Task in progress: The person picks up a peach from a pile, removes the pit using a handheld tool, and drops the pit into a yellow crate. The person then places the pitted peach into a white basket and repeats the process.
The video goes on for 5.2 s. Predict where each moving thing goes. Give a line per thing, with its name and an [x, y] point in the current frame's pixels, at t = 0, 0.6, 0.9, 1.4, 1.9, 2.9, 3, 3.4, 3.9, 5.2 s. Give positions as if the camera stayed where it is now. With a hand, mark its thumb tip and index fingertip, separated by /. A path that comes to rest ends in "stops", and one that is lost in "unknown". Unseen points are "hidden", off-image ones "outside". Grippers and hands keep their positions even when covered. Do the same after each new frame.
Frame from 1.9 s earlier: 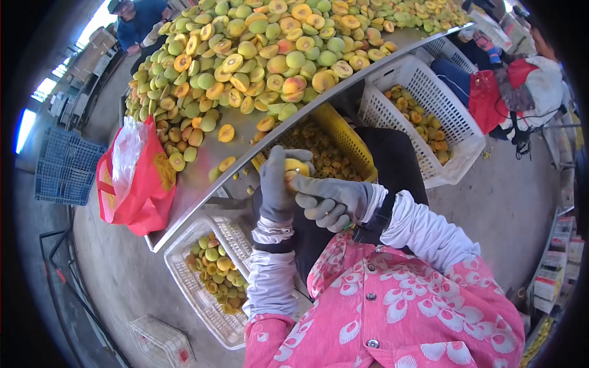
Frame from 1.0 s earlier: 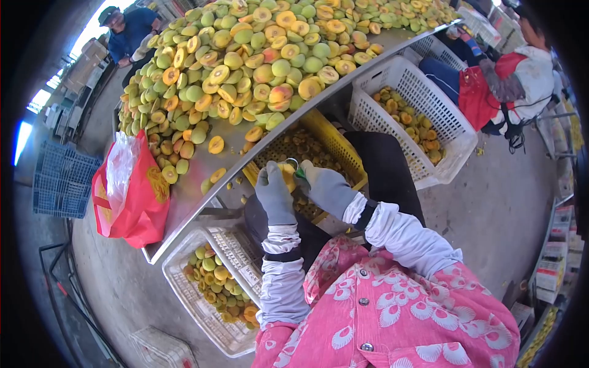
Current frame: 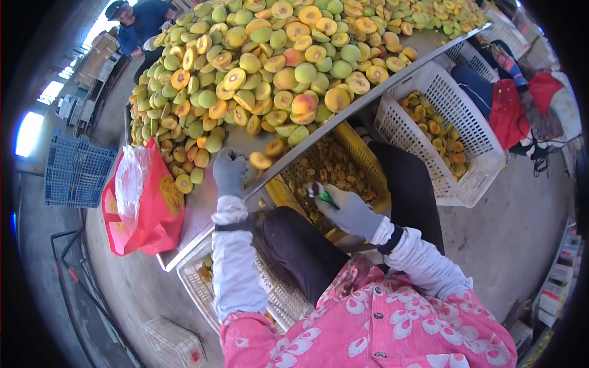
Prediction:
green-handled pitting tool: [321, 194] [324, 202] [303, 197] [305, 216] [308, 229] [352, 189] [357, 190] [346, 207] [322, 192] [374, 192]
yellow-orange peach half: [260, 161] [270, 150] [278, 175] [288, 223] [298, 227] [263, 249] [230, 267] hidden hidden hidden
left hand: [244, 158]/[237, 155] [276, 150]/[261, 147] [291, 173]/[285, 159] [269, 208]/[281, 179] [269, 213]/[301, 196] [275, 239]/[266, 229] [234, 257]/[231, 257] [207, 163]/[195, 152] [258, 164]/[255, 150] [348, 176]/[346, 172]
right hand: [319, 202]/[326, 198] [320, 211]/[327, 211] [296, 206]/[303, 206] [298, 226]/[307, 214] [299, 241]/[311, 251] [348, 194]/[355, 190] [352, 195]/[359, 189] [341, 209]/[346, 208] [318, 201]/[324, 203] [368, 193]/[367, 202]

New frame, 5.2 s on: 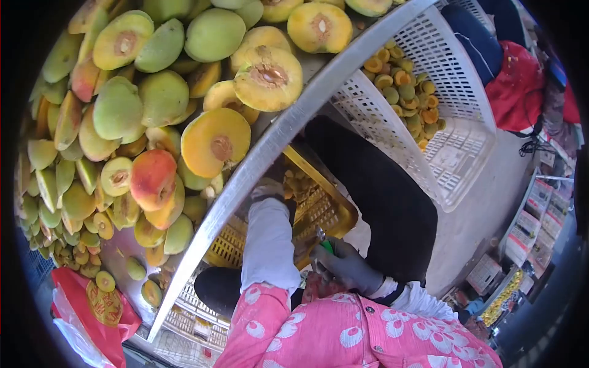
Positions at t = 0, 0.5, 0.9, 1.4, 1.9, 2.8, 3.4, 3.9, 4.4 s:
green-handled pitting tool: [325, 243] [301, 312] [282, 361] outside [304, 350] [275, 313] outside outside hidden
orange peach half: hidden [283, 309] outside outside [204, 352] hidden hidden hidden hidden
large orange peach half: hidden hidden hidden hidden hidden [166, 351] outside outside outside
left hand: [281, 161]/[277, 155] [288, 310]/[272, 297] outside/[260, 355] outside/[281, 364] [193, 356]/[187, 350] [156, 364]/[143, 336] outside outside outside
right hand: [316, 250]/[317, 258] [297, 323]/[308, 312] [283, 367]/[291, 357] outside [291, 349]/[301, 354] [273, 326]/[282, 311] outside outside outside

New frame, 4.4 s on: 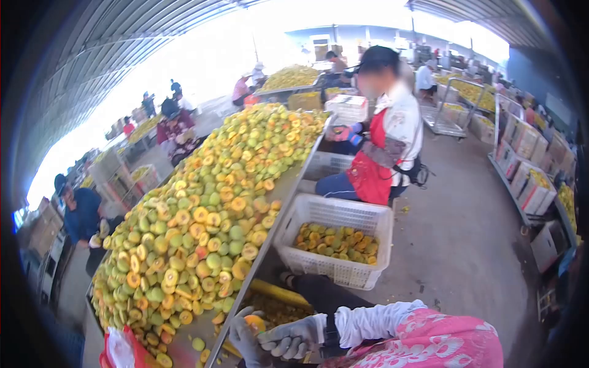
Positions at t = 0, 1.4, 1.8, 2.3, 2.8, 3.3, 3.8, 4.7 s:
green-handled pitting tool: hidden [309, 339] [265, 332] [256, 335] [255, 341] [254, 348] [258, 351] hidden
large orange peach half: [254, 324] [237, 339] [242, 333] [239, 334] [238, 339] [242, 346] [237, 346] hidden
left hand: [239, 321]/[251, 313] [239, 334]/[227, 328] [240, 329]/[234, 321] [222, 339]/[230, 324] [224, 342]/[227, 330] [221, 345]/[234, 333] [218, 345]/[231, 333] outside
right hand: [261, 336]/[275, 343] [308, 344]/[309, 339] [269, 337]/[272, 330] [262, 339]/[259, 330] [263, 347]/[262, 339] [260, 358]/[271, 357] [266, 359]/[270, 351] outside

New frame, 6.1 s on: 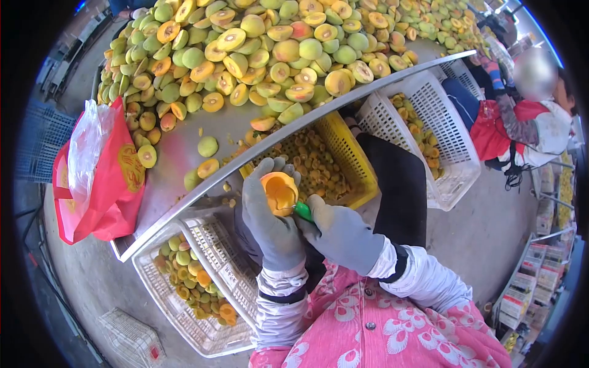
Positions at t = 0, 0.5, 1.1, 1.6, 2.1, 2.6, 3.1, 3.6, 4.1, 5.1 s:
green-handled pitting tool: [302, 211] [317, 193] [341, 195] [331, 212] [339, 202] [308, 188] [327, 222] [325, 227] [339, 229] [324, 198]
large orange peach half: [279, 193] [285, 198] [217, 268] hidden hidden hidden hidden hidden hidden hidden
yellow peach half: [213, 102] [213, 102] [213, 102] [213, 102] [214, 102] [263, 156] [309, 204] [318, 216] [321, 206] [301, 193]
left hand: [252, 187]/[271, 164] [284, 191]/[272, 170] [207, 265]/[206, 261] [215, 288]/[222, 283] [213, 98]/[199, 96] [262, 147]/[255, 130] [281, 192]/[308, 175] [287, 204]/[322, 192] [310, 187]/[326, 191] [289, 177]/[303, 172]
right hand: [298, 221]/[315, 213] [315, 208]/[328, 197] [336, 199]/[344, 197] [327, 217]/[334, 214] [334, 206]/[335, 205] [307, 200]/[305, 201] [321, 231]/[332, 221] [321, 237]/[329, 228] [334, 244]/[338, 257] [321, 205]/[329, 199]

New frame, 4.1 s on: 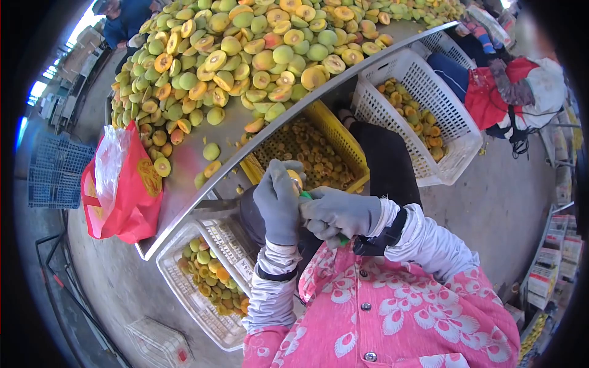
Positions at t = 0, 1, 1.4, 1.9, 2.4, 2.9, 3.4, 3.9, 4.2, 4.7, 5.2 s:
green-handled pitting tool: [306, 197] [305, 179] [320, 176] [316, 161] [294, 170] [300, 183] [306, 181] [310, 175] [308, 172] [328, 168] [325, 174]
yellow peach half: [294, 180] [281, 175] hidden hidden hidden hidden hidden hidden hidden hidden hidden
yellow-green peach half: [215, 115] [215, 115] [215, 115] [241, 131] [277, 155] [291, 171] [302, 166] [309, 169] [285, 165] [242, 224] hidden
left hand: [275, 163]/[297, 168] [266, 161]/[281, 157] [194, 242]/[186, 237] [234, 112]/[226, 108] [248, 143]/[279, 133] [260, 157]/[287, 146] [283, 150]/[308, 149] [289, 146]/[316, 156] [263, 155]/[290, 148] [242, 208]/[236, 206] [221, 145]/[206, 143]
right hand: [302, 210]/[310, 222] [303, 184]/[311, 179] [317, 179]/[323, 174] [310, 167]/[317, 169] [286, 177]/[295, 170] [292, 188]/[291, 194] [298, 183]/[306, 215] [310, 179]/[324, 211] [312, 176]/[315, 207] [325, 176]/[332, 170] [319, 178]/[327, 176]

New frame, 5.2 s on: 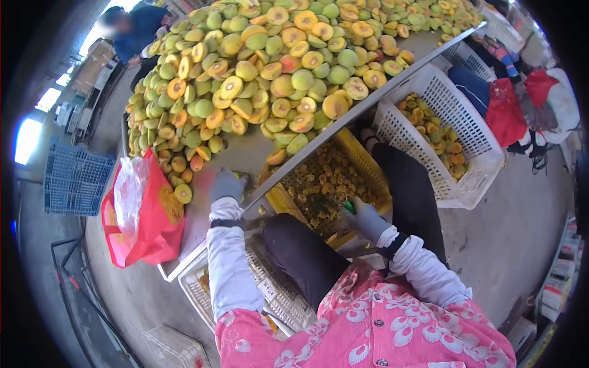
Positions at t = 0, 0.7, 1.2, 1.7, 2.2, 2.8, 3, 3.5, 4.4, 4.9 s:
green-handled pitting tool: [348, 206] [315, 229] [312, 236] [309, 248] [320, 240] [340, 198] [339, 201] [352, 200] [306, 228] [293, 246]
green-skinned peach half: [236, 177] [297, 231] [299, 245] [305, 247] [302, 220] [267, 257] [214, 292] hidden hidden hidden
pale yellow peach half: [231, 87] [231, 87] [231, 87] [231, 87] [231, 87] [231, 87] [231, 87] [240, 113] [285, 227] [290, 239]
left hand: [242, 175]/[227, 172] [267, 215]/[299, 197] [270, 231]/[302, 211] [287, 224]/[316, 220] [282, 204]/[302, 198] [271, 243]/[265, 235] [218, 279]/[211, 274] [236, 81]/[213, 82] [249, 223]/[279, 192] [259, 228]/[281, 206]
right hand: [342, 211]/[350, 207] [309, 240]/[316, 226] [304, 248]/[308, 249] [311, 256]/[323, 285] [325, 243]/[336, 270] [333, 204]/[342, 202] [333, 206]/[341, 208] [346, 201]/[349, 206] [295, 239]/[307, 227] [297, 253]/[315, 284]

